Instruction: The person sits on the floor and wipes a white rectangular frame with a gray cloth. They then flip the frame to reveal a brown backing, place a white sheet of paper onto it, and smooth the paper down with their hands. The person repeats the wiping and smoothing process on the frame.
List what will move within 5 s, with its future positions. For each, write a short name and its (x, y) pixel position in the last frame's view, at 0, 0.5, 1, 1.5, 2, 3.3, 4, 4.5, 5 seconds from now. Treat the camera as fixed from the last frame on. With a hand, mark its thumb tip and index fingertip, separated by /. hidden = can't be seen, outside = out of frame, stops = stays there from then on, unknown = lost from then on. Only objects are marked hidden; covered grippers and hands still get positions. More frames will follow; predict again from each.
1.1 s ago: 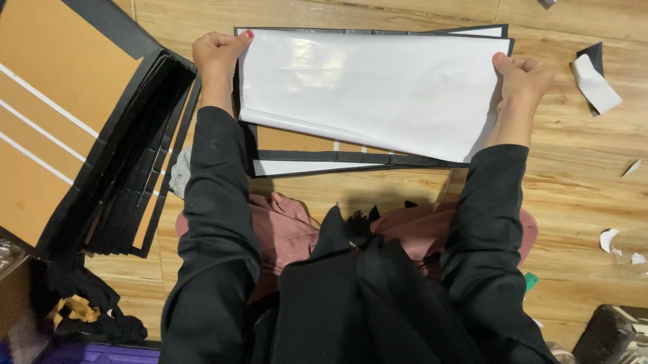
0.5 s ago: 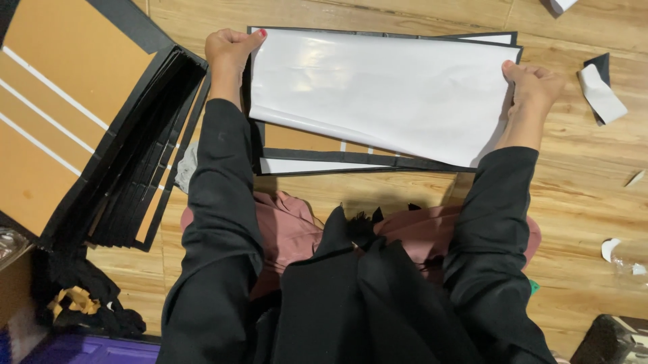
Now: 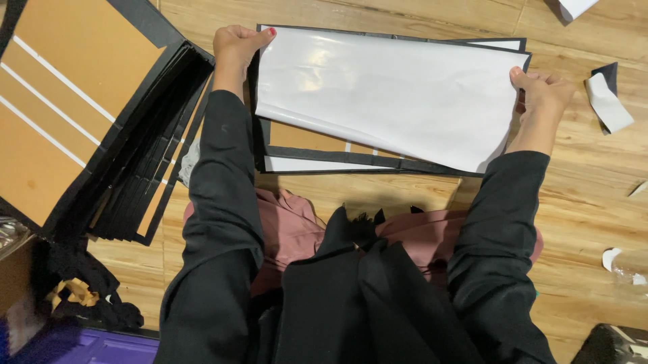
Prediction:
glossy white paper sheet: (388, 94) (384, 92) (383, 91) (387, 97) (384, 106) stops
left hand: (273, 30)/(257, 40) (274, 31)/(256, 38) (259, 29)/(252, 35) (365, 137)/(356, 89) (324, 186)/(312, 140) (354, 124)/(333, 94) (371, 98)/(354, 60) (299, 71)/(271, 41) (227, 68)/(198, 58)
right hand: (510, 72)/(535, 80) (514, 69)/(524, 82) (537, 76)/(531, 83) (431, 96)/(473, 61) (470, 134)/(514, 108) (447, 120)/(490, 109) (371, 100)/(399, 68) (479, 80)/(520, 62) (563, 87)/(613, 88)

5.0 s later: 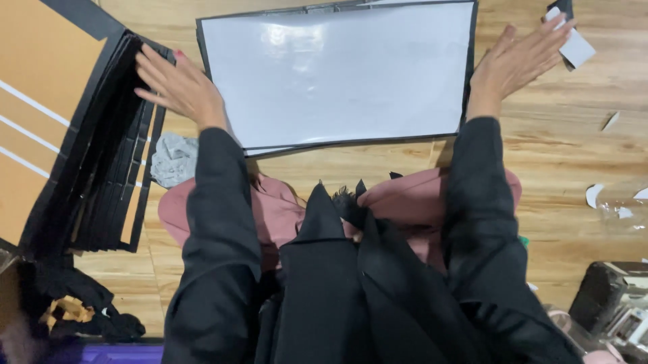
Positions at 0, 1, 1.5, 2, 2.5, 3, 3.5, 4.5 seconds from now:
gray cloth: (175, 160) (175, 160) (175, 160) (175, 160) (142, 156) (429, 72) (215, 57) (325, 6)
left hand: (174, 56)/(142, 48) (304, 63)/(274, 29) (297, 67)/(256, 28) (265, 68)/(222, 46) (153, 159)/(117, 148) (192, 107)/(197, 109) (208, 129)/(206, 105) (270, 85)/(238, 49)
right hand: (516, 26)/(564, 19) outside outside (374, 101)/(399, 53) (377, 136)/(380, 118) (431, 75)/(448, 52) (225, 80)/(216, 50) (318, 31)/outside

